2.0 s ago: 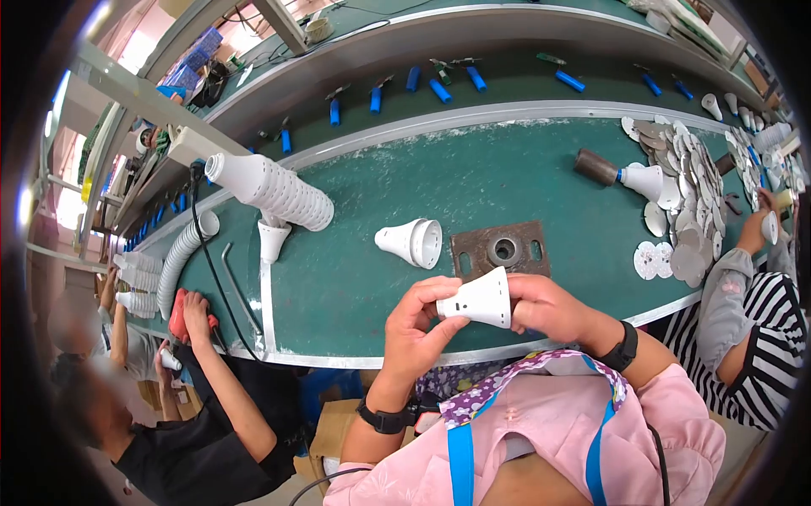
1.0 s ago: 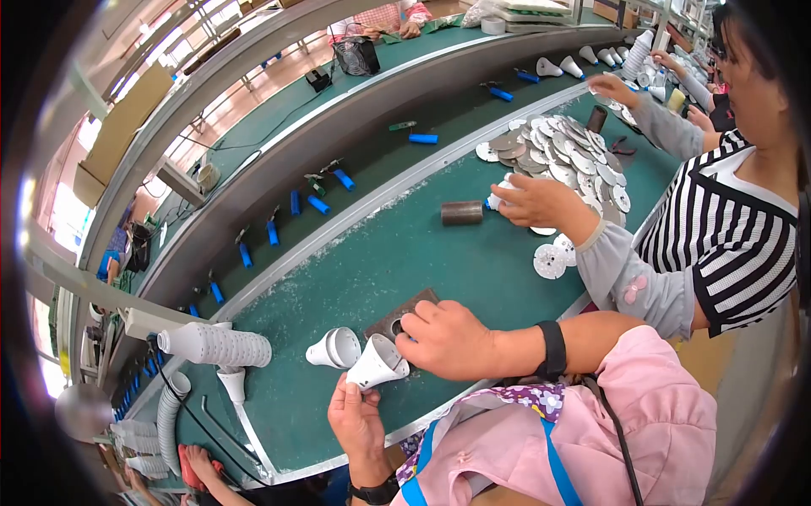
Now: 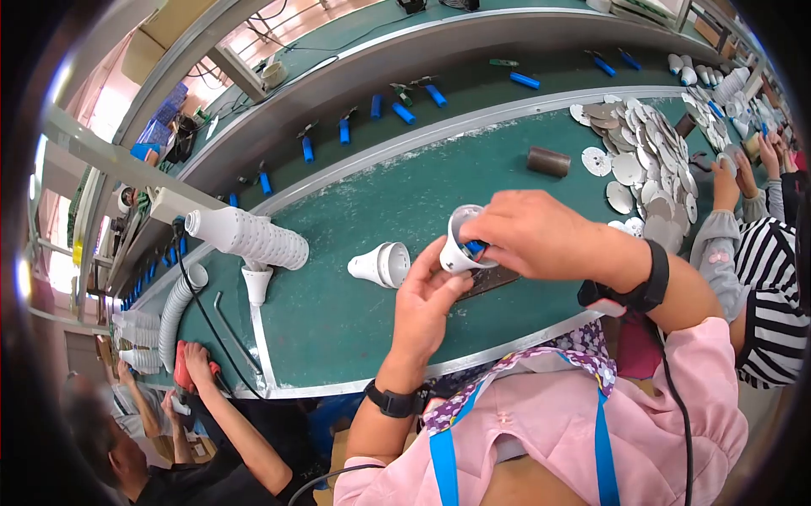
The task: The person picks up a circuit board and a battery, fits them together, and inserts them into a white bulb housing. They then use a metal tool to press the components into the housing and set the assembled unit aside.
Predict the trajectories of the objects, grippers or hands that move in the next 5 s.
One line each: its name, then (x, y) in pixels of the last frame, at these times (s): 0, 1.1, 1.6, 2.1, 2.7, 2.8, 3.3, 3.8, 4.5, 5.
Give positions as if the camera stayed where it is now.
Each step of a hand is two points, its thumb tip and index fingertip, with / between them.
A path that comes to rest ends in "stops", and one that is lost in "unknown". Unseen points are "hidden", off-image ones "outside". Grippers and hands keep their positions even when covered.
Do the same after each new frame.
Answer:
white bulb housing: (461, 244) (456, 252) (465, 247) (464, 245) (462, 248) (456, 250) (457, 254) (458, 246) (488, 178) (555, 153)
dark metal cylinder tool: (549, 162) (549, 162) (543, 158) (538, 155) (481, 215) (466, 240) (464, 234) (506, 201) (530, 238) (530, 238)
blue battery with circuit board: (475, 247) (455, 259) (464, 252) (463, 249) (462, 248) (461, 249) (457, 255) (457, 252) (471, 221) (560, 160)
left hand: (455, 273)/(445, 241) (459, 272)/(459, 233) (457, 252)/(459, 227) (458, 252)/(458, 227) (455, 248)/(456, 226) (454, 249)/(455, 225) (440, 255)/(457, 228) (428, 251)/(442, 234) (401, 252)/(410, 240) (404, 222)/(410, 213)
right hand: (487, 257)/(475, 241) (481, 253)/(473, 241) (505, 193)/(492, 162) (547, 169)/(538, 137) (490, 240)/(443, 199) (492, 247)/(445, 217) (477, 251)/(443, 219) (504, 224)/(490, 184) (489, 180)/(486, 147) (553, 174)/(561, 126)

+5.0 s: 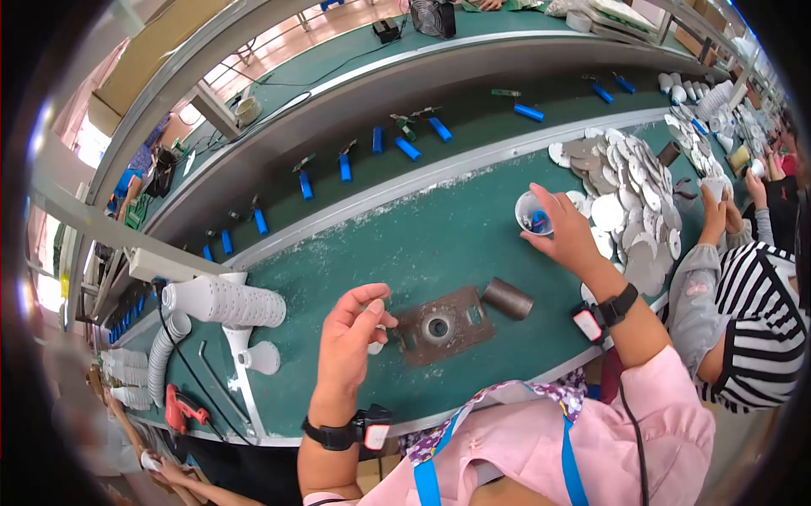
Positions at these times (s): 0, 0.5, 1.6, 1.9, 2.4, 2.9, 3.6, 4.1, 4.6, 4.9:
white bulb housing: (533, 213) (567, 189) (586, 226) (586, 226) hidden hidden hidden hidden hidden hidden
white bulb housing: (375, 344) (375, 344) (375, 344) (375, 344) (340, 326) (390, 395) (429, 393) (432, 392) (428, 390) (425, 381)
white bulb housing: (370, 330) (370, 330) (370, 330) (370, 330) (361, 312) (287, 312) stops
blue battery with circuit board: (539, 220) (568, 196) (559, 230) (559, 230) hidden hidden hidden hidden hidden hidden
blue battery with circuit board: (407, 148) (407, 148) (469, 345) (434, 358) (495, 376) (476, 386) (494, 397) (495, 396) (487, 395) (488, 396)
left hand: (377, 302)/(383, 289) (401, 160)/(391, 174) (413, 339)/(405, 322) (399, 375)/(403, 375) (338, 348)/(323, 321) (385, 418)/(364, 388) (423, 414)/(408, 384) (424, 414)/(411, 383) (424, 410)/(410, 378) (409, 399)/(397, 368)
right hand: (531, 233)/(541, 183) (554, 213)/(574, 164) (442, 300)/(434, 321) (432, 371)/(424, 363) (443, 368)/(439, 366) (411, 388)/(413, 389) (439, 395)/(430, 398) (443, 389)/(435, 399) (446, 386)/(431, 394) (440, 395)/(426, 387)

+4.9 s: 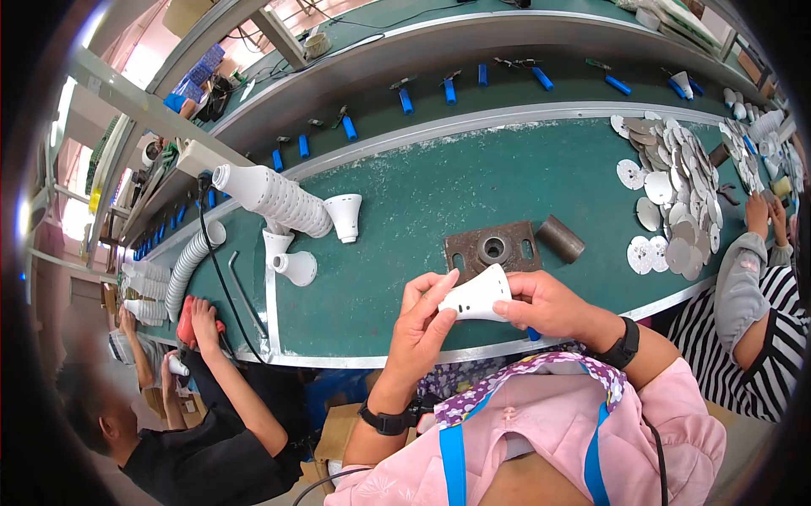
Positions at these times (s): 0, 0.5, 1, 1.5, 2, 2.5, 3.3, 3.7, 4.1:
white bulb housing: (479, 297) (461, 281) (465, 272) (485, 245) (483, 243) (483, 246) (493, 241) (485, 243) (492, 243)
dark metal cylinder tool: (560, 239) (560, 239) (560, 239) hidden hidden hidden (551, 237) (506, 239) (499, 231)
blue battery with circuit board: (532, 333) (511, 305) (485, 272) (503, 253) (482, 247) (487, 255) (490, 237) (485, 255) (478, 249)
left hand: (459, 314)/(455, 276) (431, 289)/(436, 276) (431, 284)/(445, 280) (483, 273)/(478, 235) (499, 260)/(487, 233) (484, 243)/(486, 214) (484, 239)/(485, 216) (482, 242)/(484, 218) (465, 239)/(482, 212)
right hand: (496, 310)/(479, 304) (500, 308)/(489, 288) (505, 294)/(500, 280) (507, 261)/(504, 243) (503, 243)/(500, 234) (501, 247)/(495, 236) (553, 249)/(550, 208) (514, 251)/(483, 210) (507, 243)/(476, 198)

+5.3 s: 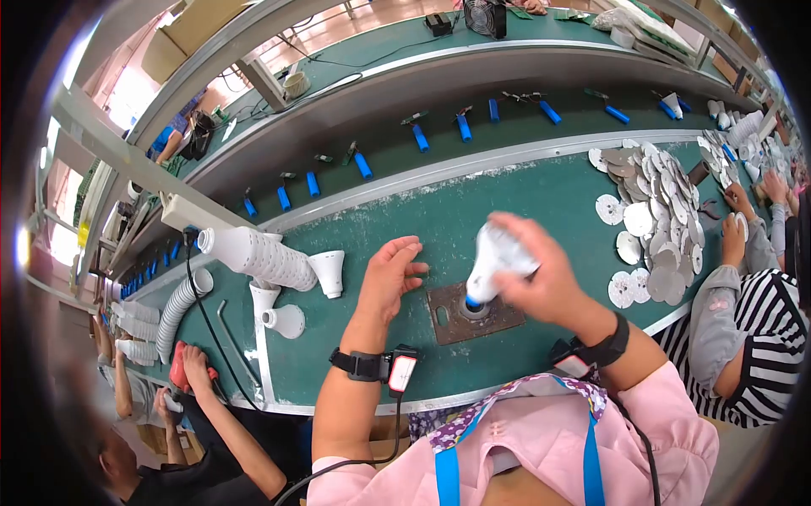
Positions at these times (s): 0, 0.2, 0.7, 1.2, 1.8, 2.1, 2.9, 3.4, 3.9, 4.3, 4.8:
white bulb housing: (498, 259) (540, 230) (616, 222) (618, 221) (618, 221) (618, 221) (618, 221) (618, 221) hidden hidden hidden
white bulb housing: (328, 272) (328, 272) (328, 272) (328, 272) (328, 272) (328, 272) (452, 348) (469, 366) (470, 368) (467, 365) (455, 344)
blue battery with circuit board: (474, 302) (522, 258) (593, 224) (593, 230) (592, 238) (592, 238) (592, 238) (592, 238) hidden hidden hidden
blue battery with circuit board: (464, 128) (464, 128) (481, 105) (535, 131) (494, 380) (505, 419) (504, 395) (500, 411) (500, 410) (495, 410) (507, 384)
left hand: (413, 244)/(416, 239) (420, 217)/(421, 214) (482, 130)/(459, 133) (492, 181)/(483, 165) (449, 341)/(452, 331) (408, 330)/(403, 322) (423, 365)/(428, 337) (449, 384)/(448, 351) (451, 386)/(450, 350) (448, 381)/(445, 346) (426, 355)/(423, 337)
right hand: (493, 283)/(493, 223) (553, 211)/(539, 204) (614, 213)/(634, 181) (577, 182)/(550, 192) (474, 319)/(463, 309) (470, 356)/(463, 364) (482, 342)/(476, 347) (477, 368)/(466, 371) (485, 365)/(468, 370) (484, 370)/(463, 365) (475, 368)/(452, 347)

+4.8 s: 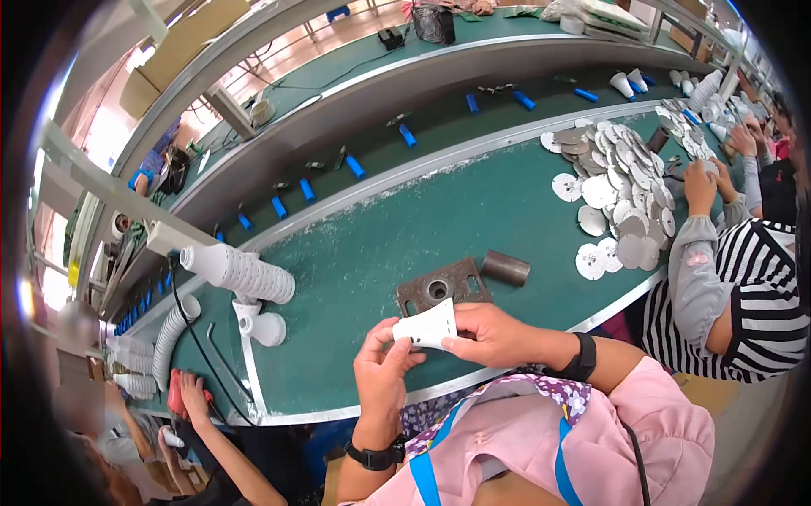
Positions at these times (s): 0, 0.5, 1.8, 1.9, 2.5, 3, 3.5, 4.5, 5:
white bulb housing: (428, 326) (421, 320) (432, 289) (430, 290) (426, 289) (435, 283) stops
dark metal cylinder tool: (506, 268) (506, 268) (506, 268) (506, 268) (506, 268) (506, 268) (491, 240) (447, 255) (491, 282)
blue battery with circuit board: (481, 330) (473, 300) (430, 291) (427, 291) (429, 299) (434, 287) stops
left hand: (403, 340)/(398, 324) (386, 337)/(392, 324) (443, 297)/(432, 273) (442, 298)/(433, 273) (431, 309)/(427, 270) (426, 287)/(425, 264) (425, 287)/(424, 264) (408, 289)/(422, 267) (378, 201)/(368, 191)
right hand: (448, 344)/(425, 327) (470, 318)/(472, 313) (449, 285)/(431, 276) (446, 284)/(428, 275) (443, 291)/(420, 276) (462, 275)/(438, 247) (481, 261)/(467, 210) (447, 275)/(416, 238) (482, 296)/(472, 240)

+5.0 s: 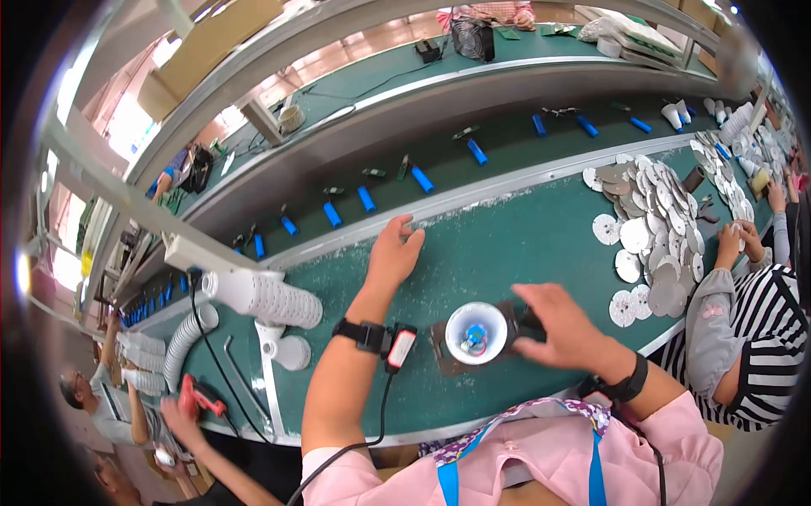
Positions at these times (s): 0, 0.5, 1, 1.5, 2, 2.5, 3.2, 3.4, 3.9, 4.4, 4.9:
white bulb housing: (476, 333) (577, 235) (534, 228) stops
white bulb housing: hidden hidden (195, 384) (195, 384) (254, 377) (322, 371) (436, 440) (449, 438) (452, 431) (448, 428) (443, 421)
white bulb housing: (289, 352) (289, 352) (289, 352) (289, 352) (288, 355) (369, 339) stops
white bulb housing: hidden hidden hidden hidden (289, 367) (393, 353) stops
dark metal cylinder tool: (530, 328) (543, 316) stops
blue battery with circuit board: (475, 335) (555, 259) (540, 246) stops
blue battery with circuit board: (422, 178) (434, 162) (503, 270) (459, 430) (477, 434) (494, 423) (498, 437) (498, 439) (496, 439) (487, 436) hidden
left hand: (419, 234)/(408, 220) (425, 177)/(409, 175) (469, 294)/(468, 273) (436, 372)/(437, 371) (266, 342)/(245, 343) (323, 355)/(322, 346) (444, 417)/(429, 393) (450, 418)/(439, 394) (453, 417)/(443, 391) (441, 405)/(437, 380) (425, 392)/(432, 386)
right hand: (522, 345)/(520, 291) (569, 240)/(586, 211) (549, 268)/(545, 252) (463, 374)/(457, 376) (472, 391)/(467, 391) (486, 377)/(479, 376) (476, 406)/(466, 403) (474, 402)/(462, 400) (481, 390)/(468, 399) (476, 399)/(462, 394) (464, 406)/(456, 386)

